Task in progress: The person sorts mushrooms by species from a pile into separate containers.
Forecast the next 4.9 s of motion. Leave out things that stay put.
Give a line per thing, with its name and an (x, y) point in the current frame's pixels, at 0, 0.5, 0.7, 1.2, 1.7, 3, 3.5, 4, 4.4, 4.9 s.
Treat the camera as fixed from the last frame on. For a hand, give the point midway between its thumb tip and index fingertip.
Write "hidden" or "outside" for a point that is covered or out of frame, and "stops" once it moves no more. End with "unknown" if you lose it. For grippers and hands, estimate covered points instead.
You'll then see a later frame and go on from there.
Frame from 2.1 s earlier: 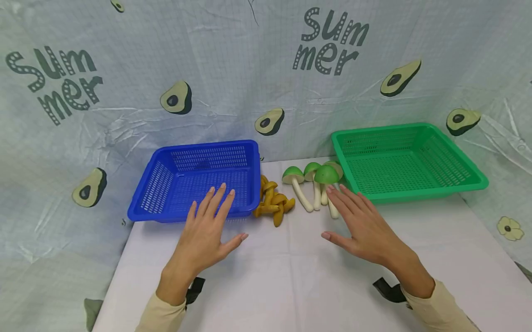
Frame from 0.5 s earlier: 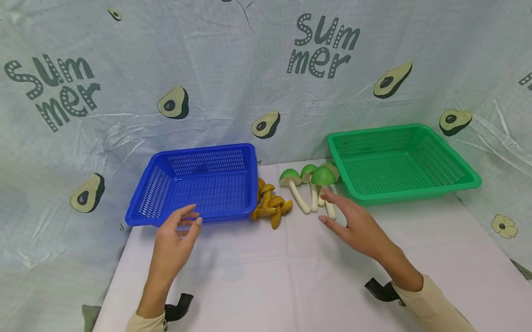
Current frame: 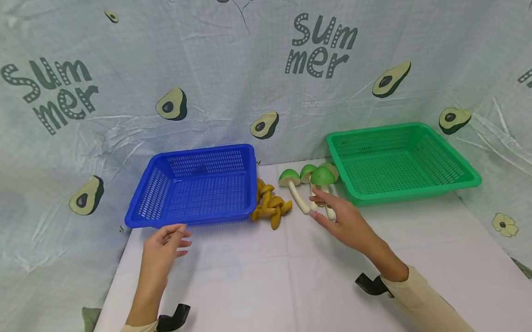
left hand: (181, 225) (171, 225) (168, 223) (165, 219) (159, 220) stops
right hand: (308, 202) (299, 200) (294, 201) (285, 201) (275, 201) (273, 206) (276, 203) (278, 198) stops

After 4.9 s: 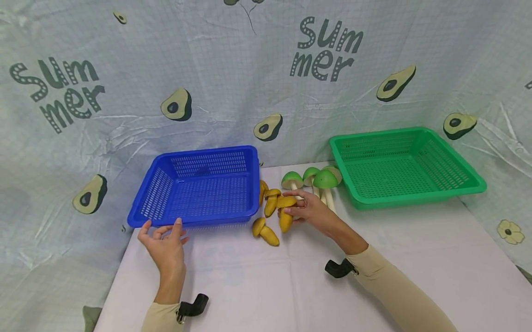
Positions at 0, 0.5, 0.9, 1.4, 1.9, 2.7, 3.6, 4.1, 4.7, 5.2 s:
yellow toy mushroom: (286, 212) (283, 200) (278, 191) (262, 179) (248, 171) (240, 161) (239, 190) stops
right hand: (281, 202) (279, 191) (276, 183) (260, 171) (246, 164) (239, 154) (256, 164) (261, 178) (265, 204) (264, 217)

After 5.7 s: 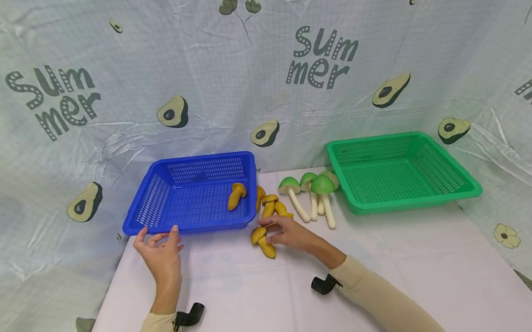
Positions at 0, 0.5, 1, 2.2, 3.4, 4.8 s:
yellow toy mushroom: (263, 242) (261, 245) (262, 246) (277, 236) (272, 210) (249, 196)
right hand: (259, 232) (254, 237) (254, 238) (272, 227) (268, 200) (246, 187)

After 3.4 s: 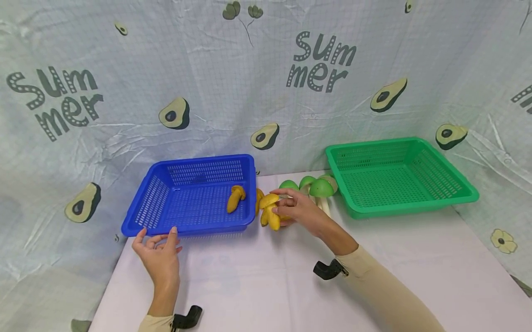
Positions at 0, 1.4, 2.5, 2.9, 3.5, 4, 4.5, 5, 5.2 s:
yellow toy mushroom: (272, 211) (249, 198) (236, 208) stops
right hand: (268, 201) (246, 189) (245, 178) (254, 184) (265, 191) (269, 196) (273, 202) (272, 211) (271, 213)

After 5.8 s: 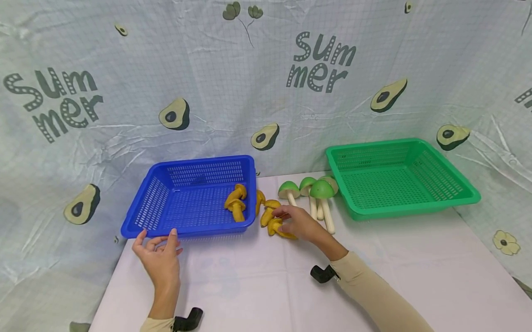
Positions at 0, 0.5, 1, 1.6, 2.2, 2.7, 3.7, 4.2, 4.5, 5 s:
yellow toy mushroom: (281, 229) (281, 235) (283, 237) (284, 234) (284, 223) (279, 208) (265, 195) (255, 189) (249, 187) (241, 184)
right hand: (272, 222) (270, 228) (273, 231) (276, 226) (276, 212) (272, 198) (259, 186) (250, 181) (244, 179) (236, 175)

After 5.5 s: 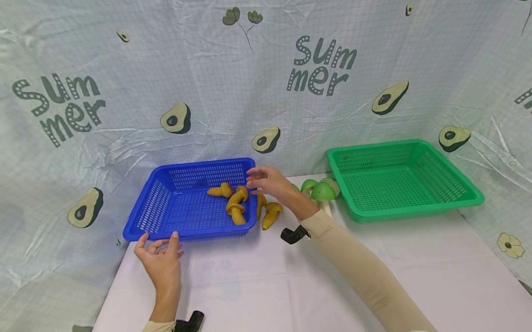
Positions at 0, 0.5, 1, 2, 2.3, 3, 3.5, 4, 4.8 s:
yellow toy mushroom: (272, 215) (272, 215) (272, 215) (271, 215) (269, 217) (271, 222) (271, 224) (271, 227) (273, 229)
right hand: (244, 178) (253, 182) (262, 188) (265, 203) (265, 205) (266, 211) (265, 215) (263, 218) (264, 221)

